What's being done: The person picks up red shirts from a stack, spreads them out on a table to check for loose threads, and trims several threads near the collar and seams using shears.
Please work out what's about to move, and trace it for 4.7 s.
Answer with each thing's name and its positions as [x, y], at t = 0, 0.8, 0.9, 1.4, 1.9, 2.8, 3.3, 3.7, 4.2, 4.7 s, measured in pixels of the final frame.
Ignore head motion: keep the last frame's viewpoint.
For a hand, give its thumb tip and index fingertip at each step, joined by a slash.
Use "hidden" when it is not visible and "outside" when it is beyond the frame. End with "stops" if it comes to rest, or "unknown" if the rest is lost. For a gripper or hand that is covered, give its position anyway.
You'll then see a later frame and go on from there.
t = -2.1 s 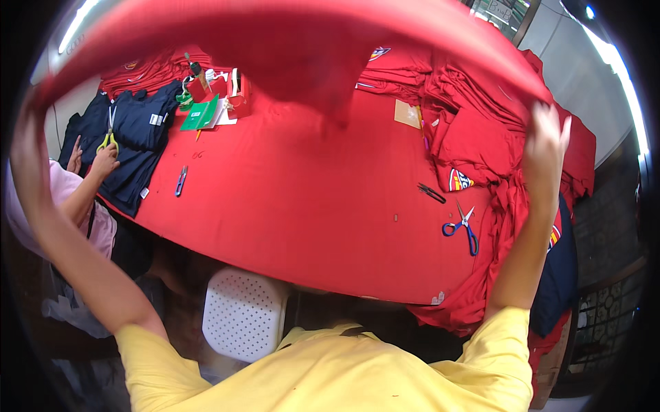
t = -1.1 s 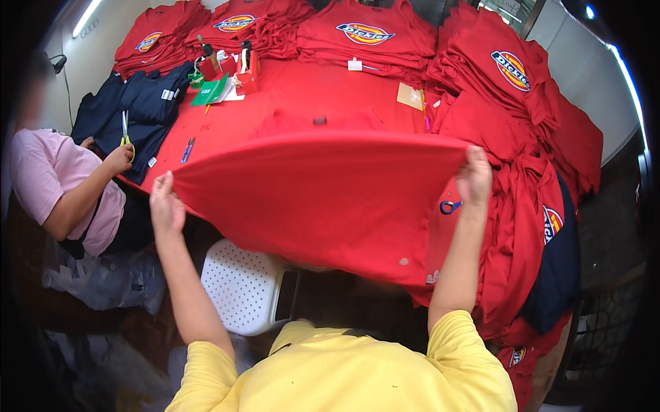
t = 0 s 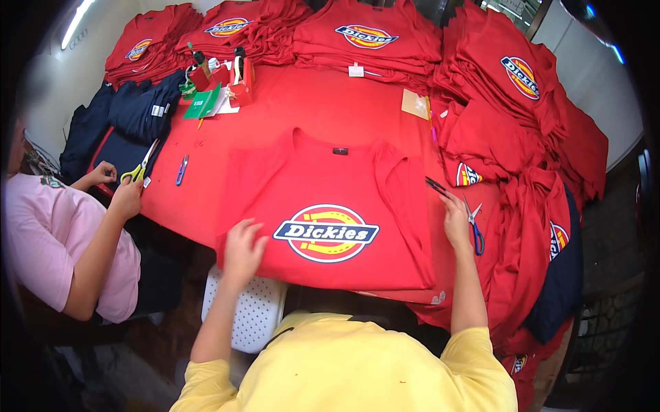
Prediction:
red sleeveless Dickies shirt: [326, 216] [324, 210] [324, 207] [323, 202] [332, 204] [330, 210] [329, 207] [324, 218] [327, 210] [327, 210]
left hand: [266, 242]/[259, 225] [262, 161]/[256, 162] [263, 162]/[256, 163] [257, 124]/[255, 120] [287, 165]/[310, 185] [286, 134]/[281, 137] [288, 124]/[282, 124] [260, 192]/[273, 185] [238, 126]/[235, 127] [227, 248]/[210, 246]
right hand: [446, 207]/[443, 196] [401, 160]/[383, 158] [414, 147]/[398, 143] [405, 136]/[390, 137] [404, 142]/[388, 143] [386, 141]/[390, 135] [387, 134]/[391, 134] [399, 207]/[387, 196] [412, 148]/[420, 140] [423, 245]/[425, 250]

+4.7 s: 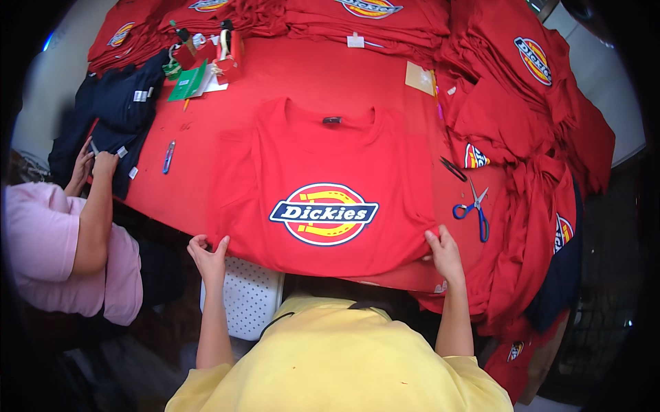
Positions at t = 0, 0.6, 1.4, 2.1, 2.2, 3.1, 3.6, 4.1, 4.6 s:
red sleeveless Dickies shirt: [325, 194] [328, 216] [321, 176] [328, 177] [323, 173] [324, 172] [325, 186] [320, 170] [319, 168]
left hand: [221, 238]/[203, 236] [135, 141]/[145, 130] [212, 221]/[215, 203] [209, 221]/[209, 209] [214, 221]/[215, 210] [195, 218]/[197, 211] [194, 227]/[195, 202] [260, 229]/[242, 221] [208, 178]/[218, 177]
right hand: [428, 231]/[430, 235] [544, 175]/[537, 165] [420, 220]/[422, 208] [433, 222]/[433, 214] [433, 219]/[432, 213] [445, 219]/[441, 214] [438, 233]/[444, 242] [407, 209]/[421, 184] [434, 165]/[424, 152]

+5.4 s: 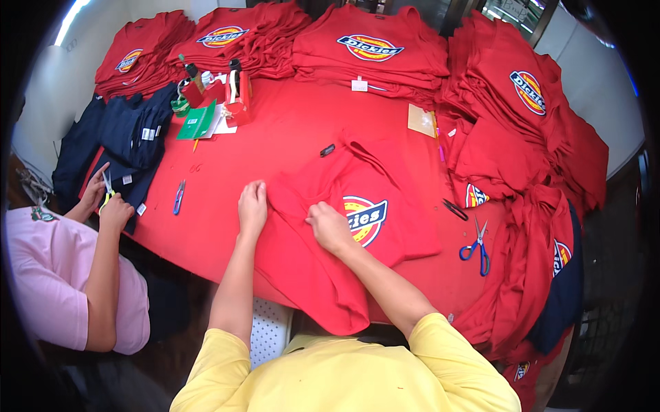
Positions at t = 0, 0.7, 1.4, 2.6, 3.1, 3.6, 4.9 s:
red sleeveless Dickies shirt: [335, 232] [371, 261] [405, 334] [328, 230] [329, 225] [329, 205] [309, 219]
left hand: [264, 189]/[263, 188] [372, 267]/[367, 264] [123, 215]/[137, 195] [307, 262]/[303, 241] [313, 226]/[312, 204] [318, 171]/[318, 156] [381, 284]/[368, 255]
right hand: [312, 217]/[317, 210] [363, 259]/[368, 243] [580, 204]/[579, 190] [370, 256]/[364, 238] [343, 222]/[351, 201] [339, 169]/[338, 154] [376, 136]/[378, 134]

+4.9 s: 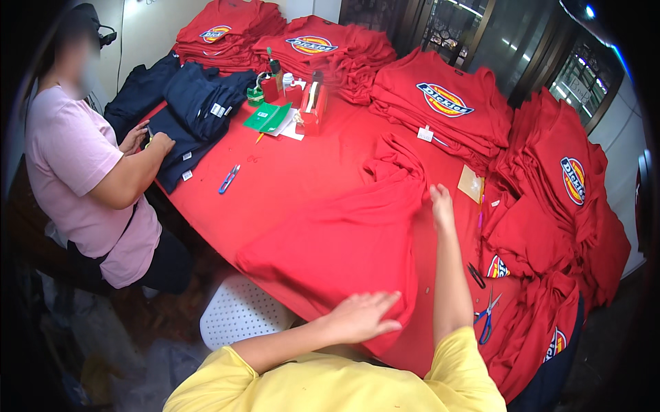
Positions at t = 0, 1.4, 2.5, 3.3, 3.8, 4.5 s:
red sleeveless Dickies shirt: [345, 242] [351, 278] [365, 240] [365, 251] [369, 248] [361, 259]
left hand: [392, 322]/[389, 293] [309, 303]/[315, 283] [369, 175]/[371, 161] [375, 236]/[371, 199] [377, 237]/[376, 199] [361, 278]/[371, 252]
right hand: [429, 187]/[431, 184] [391, 334]/[407, 315] [402, 210]/[403, 196] [386, 231]/[389, 211] [388, 234]/[381, 217] [390, 319]/[405, 297]

